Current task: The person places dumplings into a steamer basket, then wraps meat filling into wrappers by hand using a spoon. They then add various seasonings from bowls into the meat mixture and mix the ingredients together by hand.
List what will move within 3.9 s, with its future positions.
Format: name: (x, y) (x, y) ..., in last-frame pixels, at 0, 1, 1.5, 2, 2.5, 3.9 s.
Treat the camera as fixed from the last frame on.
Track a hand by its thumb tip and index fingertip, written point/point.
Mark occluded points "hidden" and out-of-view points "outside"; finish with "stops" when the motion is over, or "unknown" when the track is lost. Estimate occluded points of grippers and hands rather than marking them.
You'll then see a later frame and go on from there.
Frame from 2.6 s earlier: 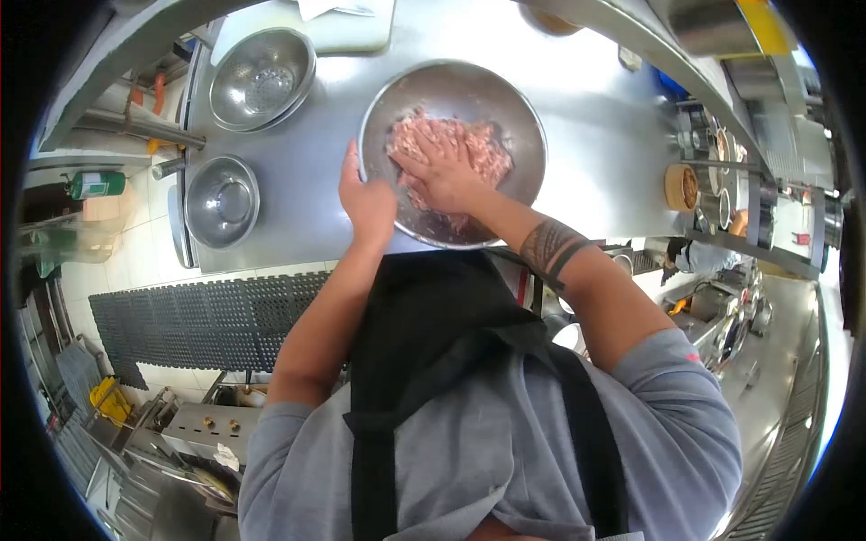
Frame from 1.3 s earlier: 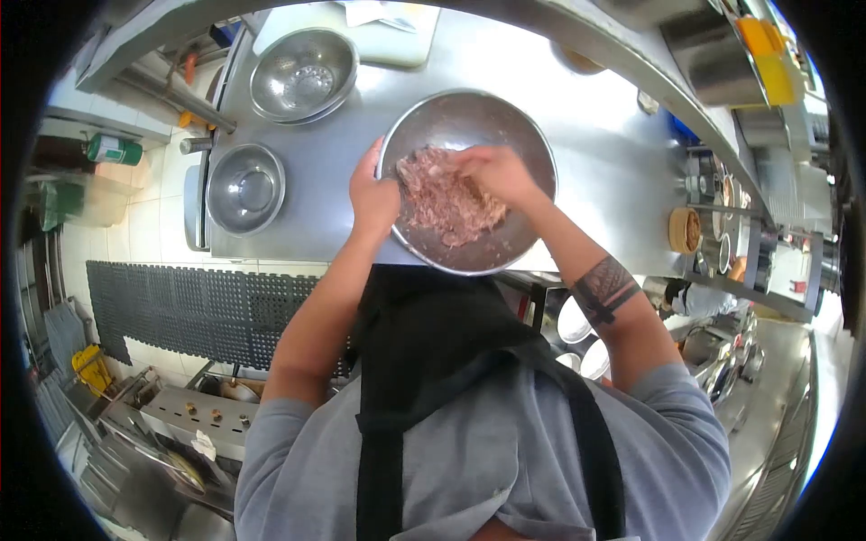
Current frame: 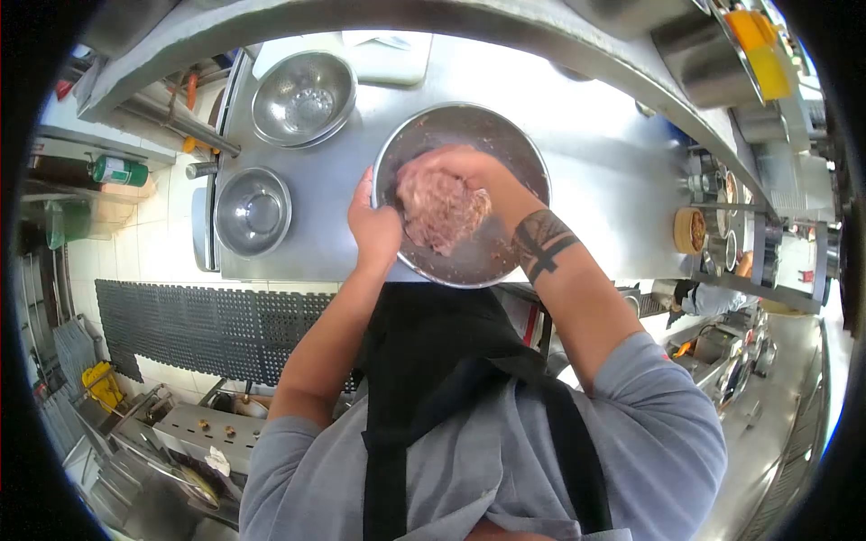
large steel mixing bowl: (461, 195) (461, 189) (468, 191) (469, 212) (475, 219) (454, 194)
pink ground meat mixture: (441, 207) (448, 201) (451, 195) (451, 218) (469, 232) (440, 207)
left hand: (391, 199)/(379, 161) (398, 208)/(374, 181) (401, 213)/(386, 174) (391, 184)/(400, 147) (399, 194)/(406, 156) (382, 215)/(366, 179)
right hand: (420, 150)/(409, 162) (460, 147)/(448, 153) (432, 223)/(409, 193) (440, 160)/(436, 162) (461, 274)/(434, 254) (473, 186)/(462, 173)

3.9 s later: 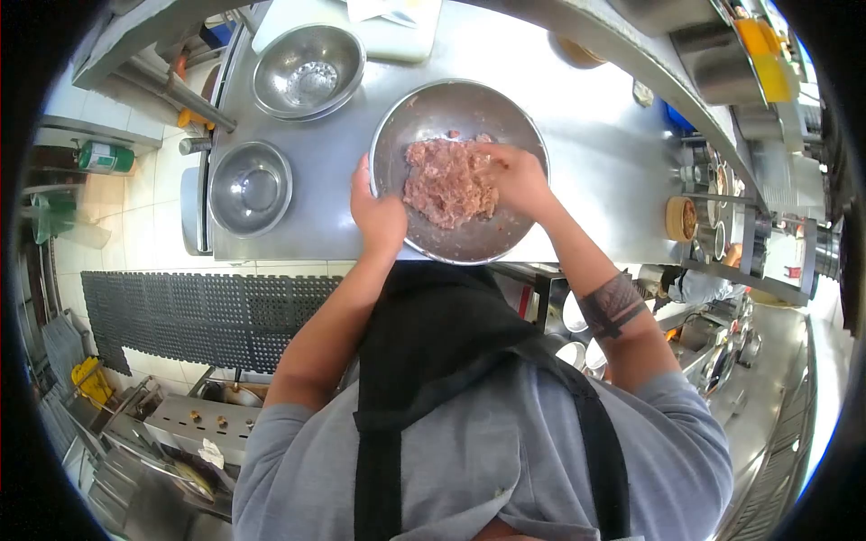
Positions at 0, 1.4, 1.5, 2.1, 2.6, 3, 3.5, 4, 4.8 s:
large steel mixing bowl: (459, 172) (452, 178) (452, 168) (507, 174) stops
pink ground meat mixture: (449, 183) (514, 212) (495, 201) stops
long metal spoon: hidden hidden hidden hidden hidden (583, 426) (575, 423) (574, 419) (567, 434)
left hand: (388, 190)/(372, 154) (398, 182)/(386, 146) (400, 178)/(386, 141) (584, 312)/(588, 299) (581, 434)/(579, 428) (597, 421)/(588, 419) (581, 418)/(578, 415) (577, 411)/(576, 406) (572, 425)/(572, 426)
right hand: (482, 163)/(471, 150) (540, 153)/(540, 144) (478, 191)/(475, 180) (582, 380)/(579, 379) (525, 483)/(523, 481) (524, 489)/(521, 486) (517, 492)/(515, 488) (508, 496)/(507, 492) (513, 498)/(512, 493)

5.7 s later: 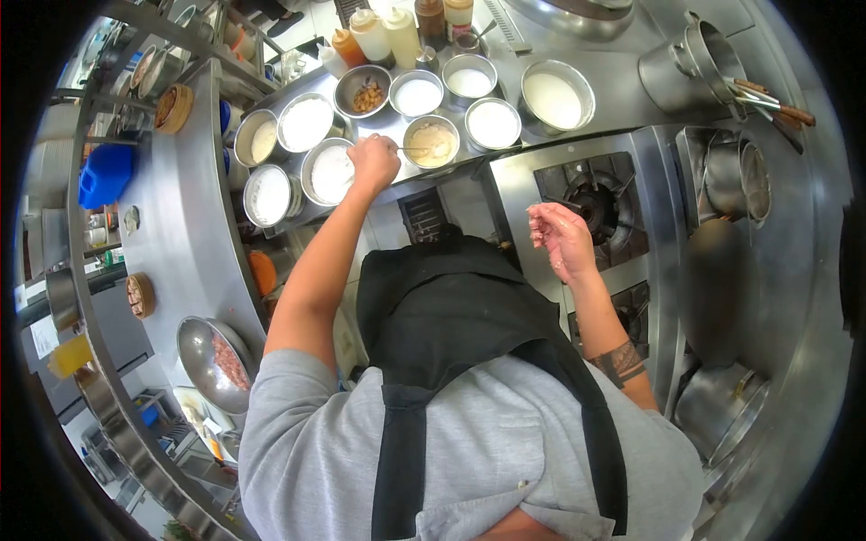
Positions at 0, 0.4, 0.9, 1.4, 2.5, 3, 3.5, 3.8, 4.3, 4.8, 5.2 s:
long metal spoon: (415, 149) (416, 152) (407, 145) (297, 188) (205, 394) (210, 335) (390, 154) (406, 114) (394, 94) hidden hidden
left hand: (389, 154)/(395, 152) (394, 151)/(400, 151) (382, 147)/(379, 147) (271, 217)/(275, 215) (206, 416)/(207, 413) (209, 361)/(210, 354) (368, 166)/(370, 162) (379, 117)/(382, 116) (372, 100)/(375, 98) (339, 200)/(325, 190) (249, 386)/(247, 375)
right hand: (546, 208)/(535, 212) (546, 214)/(534, 218) (549, 214)/(537, 218) (469, 219)/(460, 226) (358, 339)/(356, 340) (388, 303)/(383, 306) (508, 246)/(495, 251) (553, 224)/(539, 226) (554, 209)/(541, 210) (446, 205)/(435, 209) (227, 371)/(224, 362)

